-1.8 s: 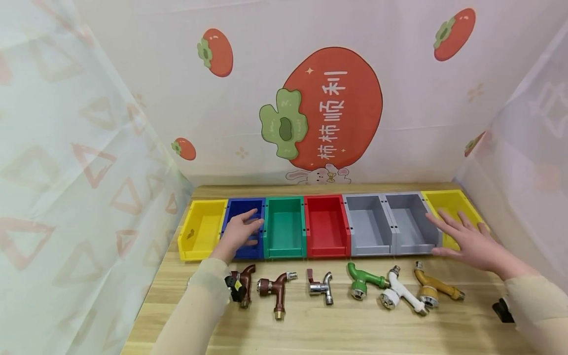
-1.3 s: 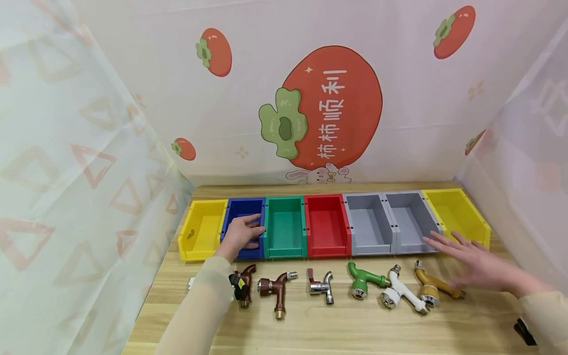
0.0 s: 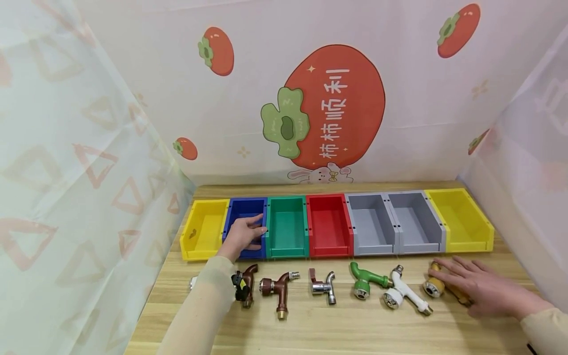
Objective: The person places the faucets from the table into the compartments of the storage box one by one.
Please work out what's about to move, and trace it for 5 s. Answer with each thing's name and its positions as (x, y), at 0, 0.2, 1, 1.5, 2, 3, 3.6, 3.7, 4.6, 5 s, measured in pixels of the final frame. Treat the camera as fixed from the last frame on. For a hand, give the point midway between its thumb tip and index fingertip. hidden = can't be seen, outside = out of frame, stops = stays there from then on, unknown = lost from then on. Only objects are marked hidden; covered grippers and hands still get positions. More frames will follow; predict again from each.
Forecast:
ochre yellow faucet: (446, 281) (446, 280) (448, 280) (446, 275) (454, 251) (461, 223) (458, 214) (458, 214) (463, 217) (462, 218)
right hand: (448, 291) (447, 294) (448, 292) (442, 284) (451, 263) (457, 236) (451, 224) (451, 223) (461, 221) (458, 226)

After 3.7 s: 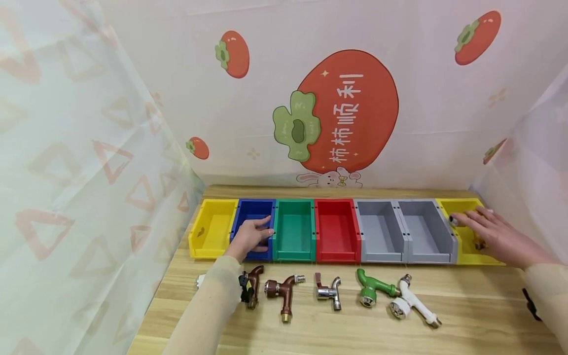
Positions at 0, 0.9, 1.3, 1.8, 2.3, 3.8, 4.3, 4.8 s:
right hand: (464, 234) (473, 232) (470, 237) (468, 238) (468, 236) (441, 261) (419, 299) (412, 320)

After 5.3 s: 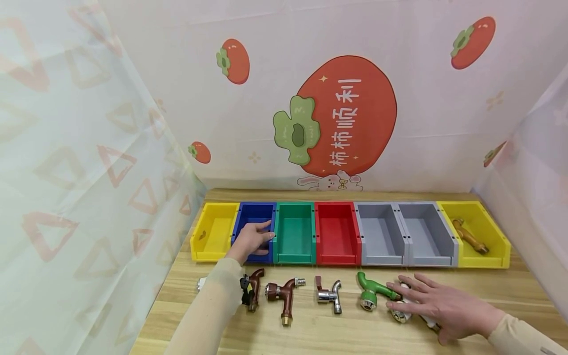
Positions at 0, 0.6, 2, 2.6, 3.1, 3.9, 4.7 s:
white faucet: (412, 303) (412, 303) (417, 265) (420, 252) (423, 247) (425, 239) (426, 231)
right hand: (410, 322) (411, 318) (415, 277) (416, 267) (420, 262) (423, 254) (423, 246)

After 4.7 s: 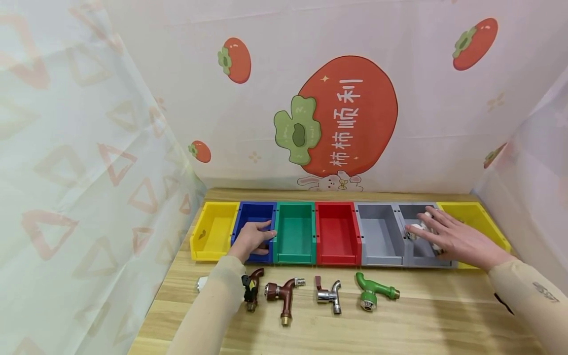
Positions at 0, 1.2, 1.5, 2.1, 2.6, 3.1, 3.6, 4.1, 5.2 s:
right hand: (423, 247) (424, 246) (424, 248) (421, 247) (420, 247) (419, 245) (421, 247) (421, 246) (391, 284)

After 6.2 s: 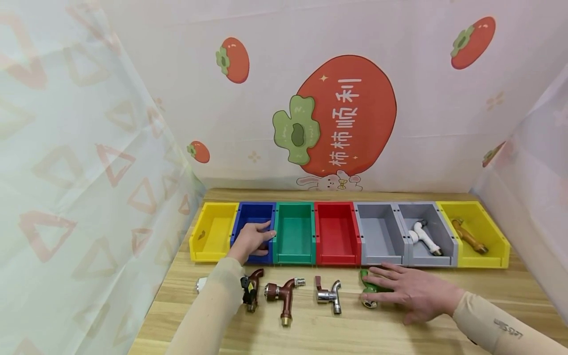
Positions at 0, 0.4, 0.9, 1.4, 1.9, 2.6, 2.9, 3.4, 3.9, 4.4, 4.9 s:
green faucet: (372, 286) (375, 286) (379, 286) (380, 286) (381, 289) (378, 281) (380, 269) (384, 253) (385, 241) (385, 235) (383, 232)
right hand: (380, 311) (385, 310) (383, 306) (382, 308) (380, 305) (374, 297) (376, 289) (380, 273) (382, 262) (379, 254) (377, 249)

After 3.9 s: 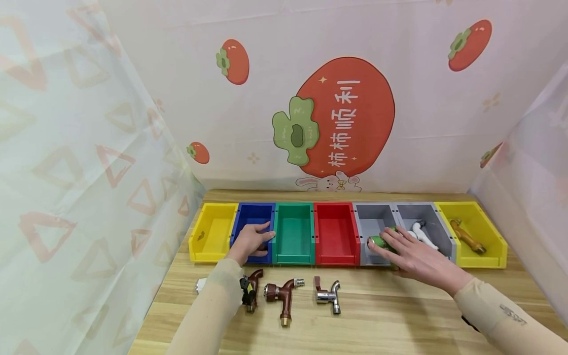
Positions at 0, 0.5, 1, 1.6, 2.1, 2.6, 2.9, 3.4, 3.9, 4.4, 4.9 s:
green faucet: (384, 242) (384, 236) (382, 232) (381, 230) (380, 231) stops
right hand: (381, 262) (378, 254) (376, 249) (374, 247) (374, 247) (375, 247) (374, 248) (374, 248) (375, 250) (388, 226) (400, 223)

